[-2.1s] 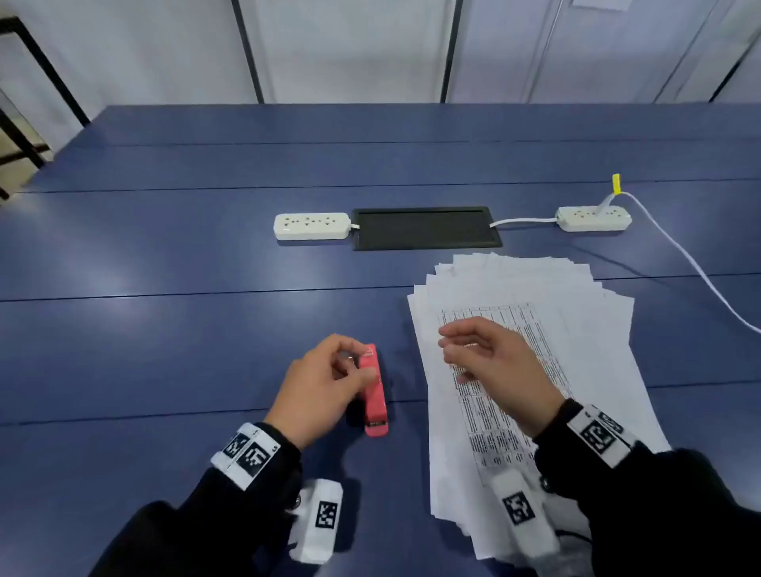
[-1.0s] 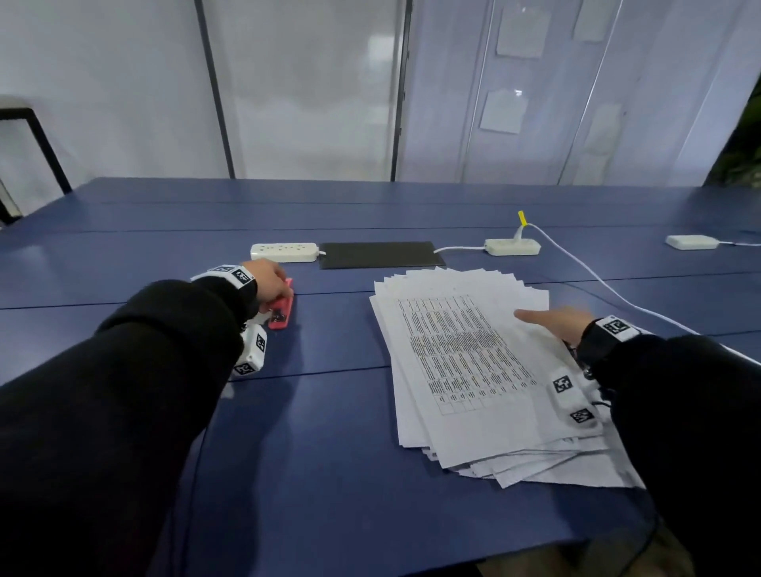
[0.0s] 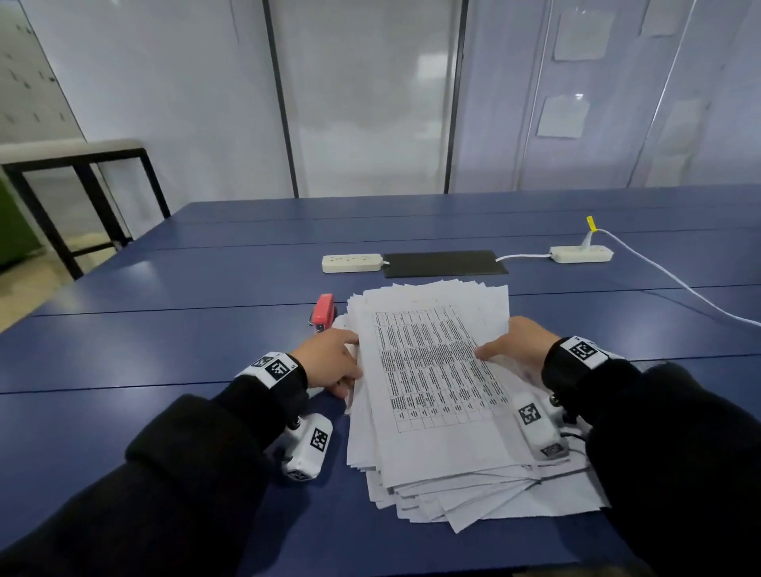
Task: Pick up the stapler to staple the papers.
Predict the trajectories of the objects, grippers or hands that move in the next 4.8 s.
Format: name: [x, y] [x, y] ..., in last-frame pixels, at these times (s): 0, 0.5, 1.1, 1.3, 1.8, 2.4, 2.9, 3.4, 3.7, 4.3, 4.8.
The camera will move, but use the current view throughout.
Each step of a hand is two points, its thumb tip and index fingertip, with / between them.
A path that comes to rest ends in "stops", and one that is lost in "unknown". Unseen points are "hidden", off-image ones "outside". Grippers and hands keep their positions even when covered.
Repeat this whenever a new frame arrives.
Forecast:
red stapler: [322, 312] [322, 312] [322, 312] [322, 312] [306, 313] [268, 339] [235, 356] [256, 326] [326, 338] [333, 365] [340, 357]
thin set of printed sheets: [434, 369] [453, 356] [533, 337] [532, 315] [495, 330] [467, 338] [390, 399] stops
left hand: [354, 373]/[367, 353] [376, 370]/[383, 350] [385, 306]/[382, 299] [350, 300]/[337, 277] [317, 313]/[301, 299] [274, 321]/[286, 327] [250, 345]/[246, 308] [247, 342]/[248, 341] [316, 358]/[322, 335] [317, 375]/[316, 360] [334, 375]/[333, 353]
right hand: [474, 361]/[487, 349] [493, 355]/[498, 343] [584, 305]/[586, 306] [573, 271]/[574, 265] [528, 300]/[520, 294] [428, 287]/[437, 278] [326, 413]/[325, 371] [358, 419]/[345, 350] [358, 411]/[359, 329] [360, 409]/[357, 334] [358, 413]/[344, 348]

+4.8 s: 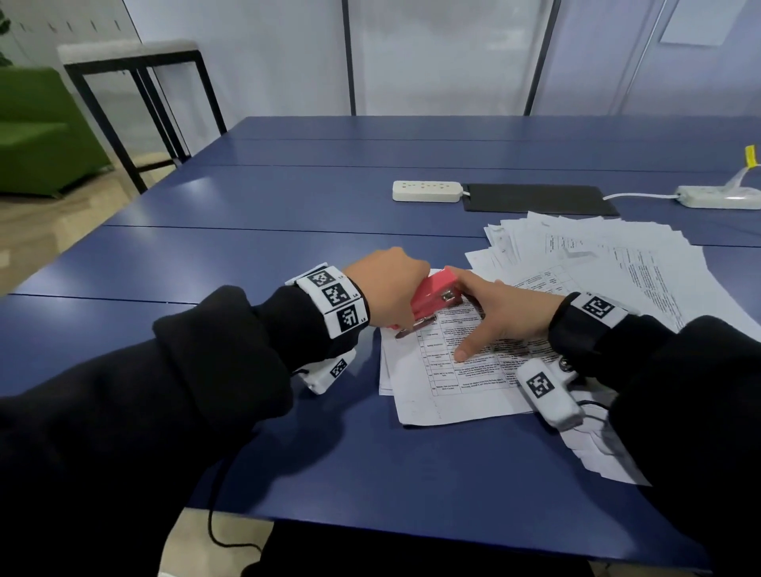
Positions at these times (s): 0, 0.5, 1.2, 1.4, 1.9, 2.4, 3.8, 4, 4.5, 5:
red stapler: [432, 296] [416, 285] [420, 300] [415, 301] [398, 307] [445, 296] [461, 277] [461, 277] hidden hidden
thin set of printed sheets: [487, 345] [477, 338] [480, 338] [481, 339] [481, 339] [483, 339] [479, 338] [481, 335] [418, 326] [418, 326]
left hand: [416, 316]/[415, 291] [402, 312]/[397, 286] [401, 315]/[401, 292] [399, 314]/[396, 294] [382, 327]/[384, 301] [428, 309]/[437, 286] [372, 310]/[376, 315] [310, 330]/[311, 328] unknown
right hand: [448, 362]/[427, 287] [446, 357]/[423, 274] [445, 356]/[431, 275] [446, 355]/[435, 273] [447, 353]/[435, 281] [461, 271]/[445, 281] [425, 349]/[411, 309] [427, 347]/[414, 317] unknown

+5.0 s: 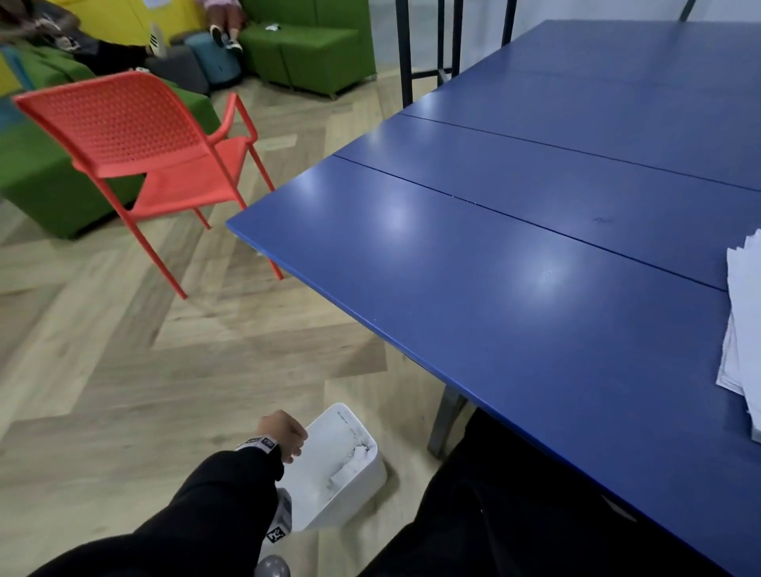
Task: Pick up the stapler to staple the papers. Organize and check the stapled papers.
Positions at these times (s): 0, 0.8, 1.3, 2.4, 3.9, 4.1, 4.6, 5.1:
thin set of printed sheets: [744, 333] [744, 333] [744, 333] outside outside outside outside outside

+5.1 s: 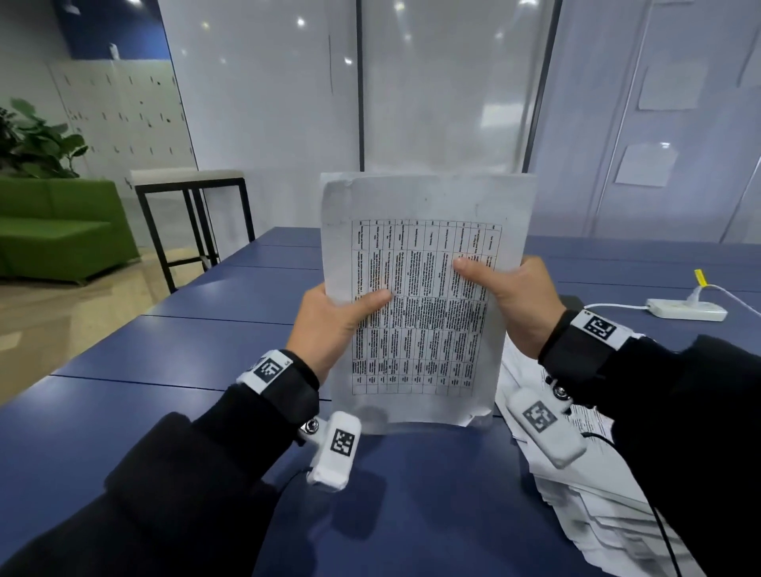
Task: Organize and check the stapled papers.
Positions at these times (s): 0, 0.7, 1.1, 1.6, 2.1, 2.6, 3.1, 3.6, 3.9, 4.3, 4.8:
thin set of printed sheets: [420, 303] [413, 308] [417, 307] [418, 309] [429, 308] [428, 309] [429, 310] [428, 311] [430, 311] stops
left hand: [389, 293]/[376, 282] [376, 265]/[354, 249] [379, 253]/[353, 247] [372, 269]/[372, 270] [347, 228]/[308, 200] [357, 232]/[349, 191] [375, 245]/[355, 225] [359, 223]/[321, 184] [351, 220]/[305, 185] [360, 205]/[362, 197] [359, 213]/[363, 194]
right hand: [455, 264]/[457, 260] [458, 252]/[458, 250] [452, 245]/[459, 239] [455, 273]/[458, 261] [468, 271]/[471, 257] [470, 273]/[470, 260] [473, 273]/[471, 260] [472, 274]/[469, 261] [473, 275]/[471, 262] [477, 277]/[473, 263] [481, 276]/[476, 264]

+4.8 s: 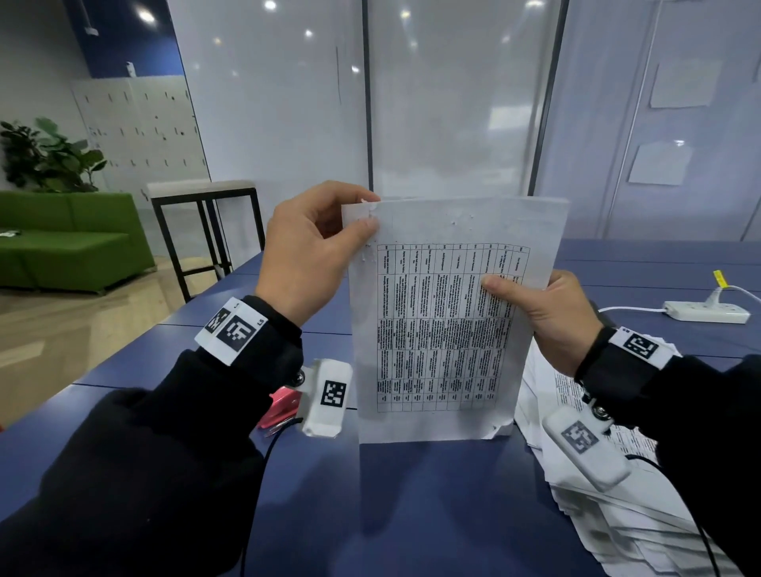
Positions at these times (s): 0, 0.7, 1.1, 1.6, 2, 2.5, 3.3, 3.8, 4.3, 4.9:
thin set of printed sheets: [446, 321] [448, 322] [446, 311] [434, 313] [392, 293] [365, 311] [364, 328] [370, 326] [420, 271] [427, 310]
left hand: [369, 223]/[373, 205] [357, 220]/[353, 197] [374, 249]/[377, 267] [374, 304]/[374, 280] [337, 275]/[338, 261] [307, 293]/[310, 281] [312, 318]/[316, 306] [318, 312]/[325, 302] [357, 265]/[356, 253] [376, 320]/[371, 299]
right hand: [491, 283]/[486, 270] [492, 286]/[487, 271] [486, 270]/[486, 259] [475, 287]/[478, 276] [458, 404]/[455, 404] [467, 405]/[451, 396] [470, 381]/[464, 371] [467, 387]/[464, 379] [468, 268]/[457, 266] [460, 317]/[462, 309]

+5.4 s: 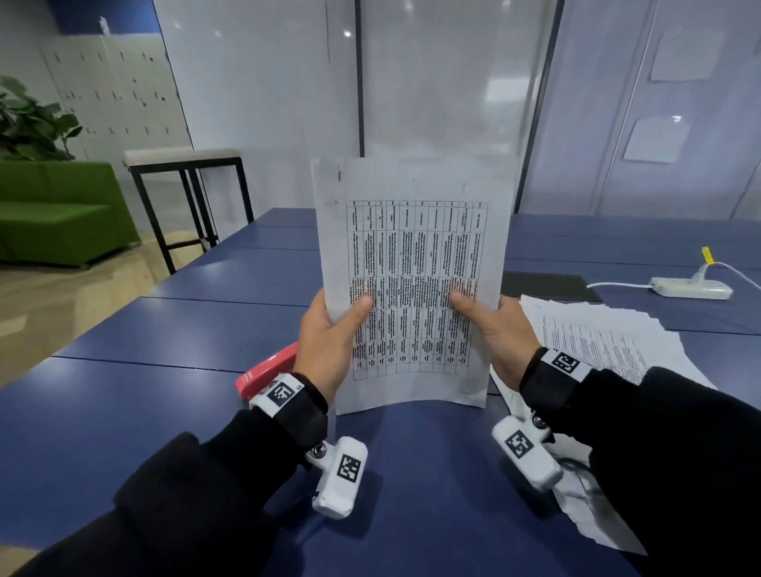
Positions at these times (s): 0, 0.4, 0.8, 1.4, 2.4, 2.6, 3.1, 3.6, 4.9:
red stapler: [266, 370] [266, 370] [291, 376] [289, 336] [450, 244] [488, 242] [488, 256] [482, 266] [344, 328]
thin set of printed sheets: [413, 285] [419, 338] [417, 388] [414, 400] [424, 421] [432, 424] [429, 424] [427, 426] [432, 372]
left hand: [364, 299]/[360, 280] [367, 331]/[378, 327] [310, 334]/[300, 326] [277, 344]/[265, 327] [412, 220]/[405, 225] [449, 204]/[433, 219] [448, 215]/[427, 220] [437, 231]/[427, 232] [345, 285]/[327, 299]
right hand: [451, 290]/[446, 291] [469, 288]/[457, 295] [455, 335]/[447, 340] [454, 347]/[443, 352] [449, 353]/[439, 361] [448, 350]/[454, 376] [448, 354]/[453, 373] [448, 352]/[445, 361] [485, 331]/[478, 323]

